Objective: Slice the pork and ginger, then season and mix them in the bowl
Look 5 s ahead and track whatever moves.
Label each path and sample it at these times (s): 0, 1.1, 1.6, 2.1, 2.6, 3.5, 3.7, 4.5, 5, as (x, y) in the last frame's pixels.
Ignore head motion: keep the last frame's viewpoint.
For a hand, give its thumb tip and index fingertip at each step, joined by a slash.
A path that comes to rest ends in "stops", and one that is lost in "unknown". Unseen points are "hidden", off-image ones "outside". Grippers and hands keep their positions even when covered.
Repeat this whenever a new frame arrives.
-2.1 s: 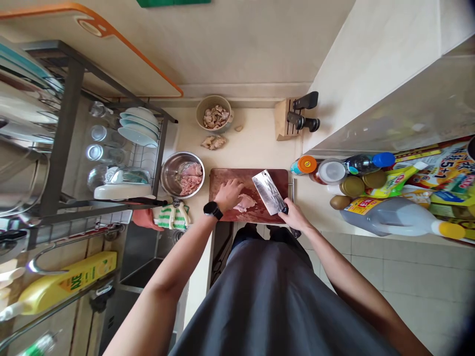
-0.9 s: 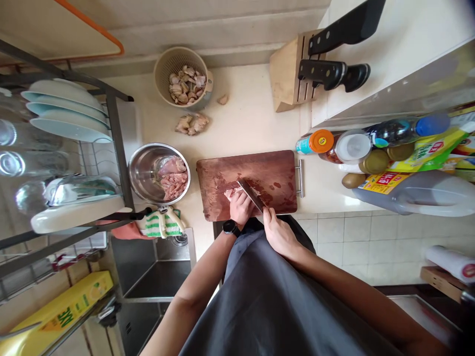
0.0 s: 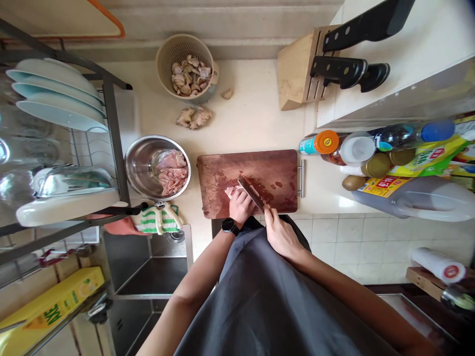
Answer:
steel cleaver with black handle: (253, 194) (252, 195) (237, 167) (253, 196) (227, 172) (255, 198) (244, 188) (260, 186) (264, 207)
right hand: (272, 223)/(263, 207) (273, 221)/(264, 206) (252, 190)/(247, 180) (277, 221)/(265, 207) (248, 193)/(243, 185) (278, 222)/(267, 210) (264, 211)/(257, 200) (273, 206)/(268, 202) (282, 225)/(273, 212)

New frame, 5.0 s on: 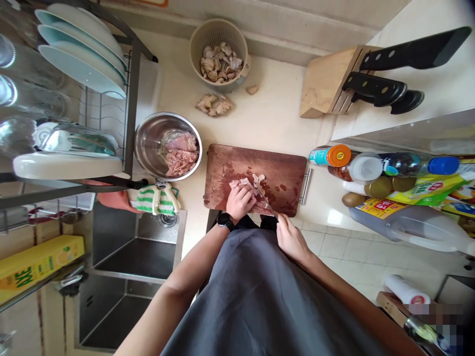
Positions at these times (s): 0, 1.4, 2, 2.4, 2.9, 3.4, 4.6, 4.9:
steel cleaver with black handle: (265, 207) (251, 187) (242, 177) (241, 176) (255, 195) (238, 176) (252, 196) (233, 172)
right hand: (279, 227)/(273, 213) (267, 213)/(261, 198) (257, 206)/(253, 193) (256, 201)/(251, 191) (270, 219)/(263, 204) (254, 203)/(250, 191) (271, 224)/(263, 209) (251, 198)/(247, 188)

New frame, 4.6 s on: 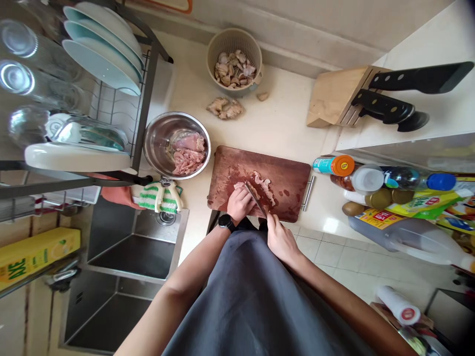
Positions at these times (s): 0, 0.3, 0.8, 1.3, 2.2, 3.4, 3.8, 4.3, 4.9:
steel cleaver with black handle: (256, 199) (239, 174) (247, 176) (252, 194) (240, 176) (254, 196) (255, 181) (253, 200) (258, 193)
left hand: (255, 197)/(254, 199) (252, 195)/(253, 199) (254, 195)/(256, 195) (254, 197)/(253, 197) (252, 195)/(252, 197) (251, 196)/(251, 197) (245, 194)/(247, 191) (249, 198)/(249, 198) (249, 197)/(251, 194)
right hand: (273, 228)/(266, 213) (256, 201)/(251, 191) (261, 201)/(256, 194) (270, 222)/(263, 207) (259, 203)/(254, 194) (271, 223)/(264, 212) (266, 205)/(262, 196) (272, 230)/(264, 215) (270, 214)/(265, 208)

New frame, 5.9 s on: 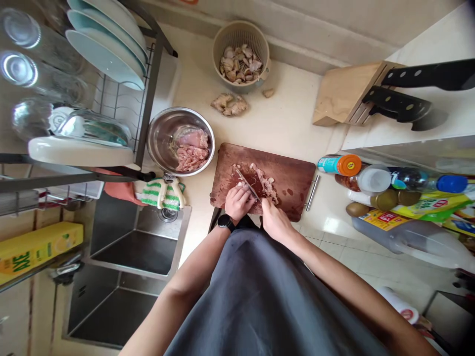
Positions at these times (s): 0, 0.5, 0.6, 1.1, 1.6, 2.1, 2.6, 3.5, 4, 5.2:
steel cleaver with black handle: (249, 185) (254, 194) (254, 196) (260, 178) (252, 197) (255, 201) (250, 195) (249, 177) (249, 198) (244, 193)
right hand: (266, 210)/(259, 203) (270, 222)/(263, 208) (271, 226)/(265, 212) (266, 202)/(262, 194) (269, 229)/(262, 213) (269, 220)/(262, 210) (266, 221)/(259, 207) (262, 203)/(258, 197) (266, 227)/(259, 213) (260, 216)/(253, 203)

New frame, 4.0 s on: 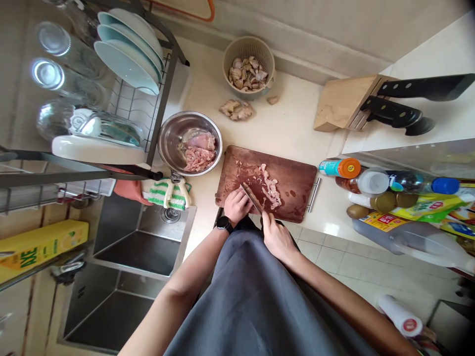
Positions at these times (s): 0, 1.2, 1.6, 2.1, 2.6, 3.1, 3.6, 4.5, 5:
steel cleaver with black handle: (253, 199) (249, 193) (247, 195) (242, 186) (246, 195) (236, 180) (235, 173) (236, 185) (238, 186)
right hand: (269, 227)/(263, 213) (264, 216)/(257, 203) (262, 217)/(256, 210) (259, 209)/(254, 204) (262, 217)/(256, 205) (253, 205)/(248, 201) (251, 198)/(247, 194) (253, 209)/(248, 204) (257, 209)/(250, 204)

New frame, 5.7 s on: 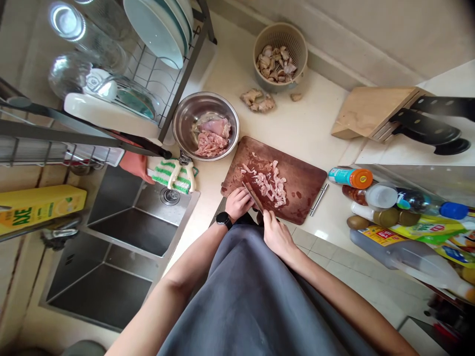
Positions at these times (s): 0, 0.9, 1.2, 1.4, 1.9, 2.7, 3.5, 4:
steel cleaver with black handle: (254, 197) (261, 180) (262, 187) (271, 188) (268, 201) (285, 177) (270, 175) (269, 179)
piece of raw pork: (249, 196) (250, 190) (250, 188) (266, 182) (266, 182) (270, 185) (269, 192) (270, 193)
left hand: (254, 198)/(254, 198) (251, 198)/(254, 197) (251, 197)/(254, 194) (246, 195)/(249, 192) (261, 207)/(266, 208) (244, 177)/(249, 169) (231, 203)/(234, 198) (230, 209)/(233, 204)
right hand: (270, 225)/(263, 212) (270, 205)/(267, 197) (270, 212)/(267, 203) (281, 211)/(277, 201) (282, 212)/(275, 210) (303, 196)/(296, 191) (297, 174)/(285, 172) (291, 167)/(279, 169)

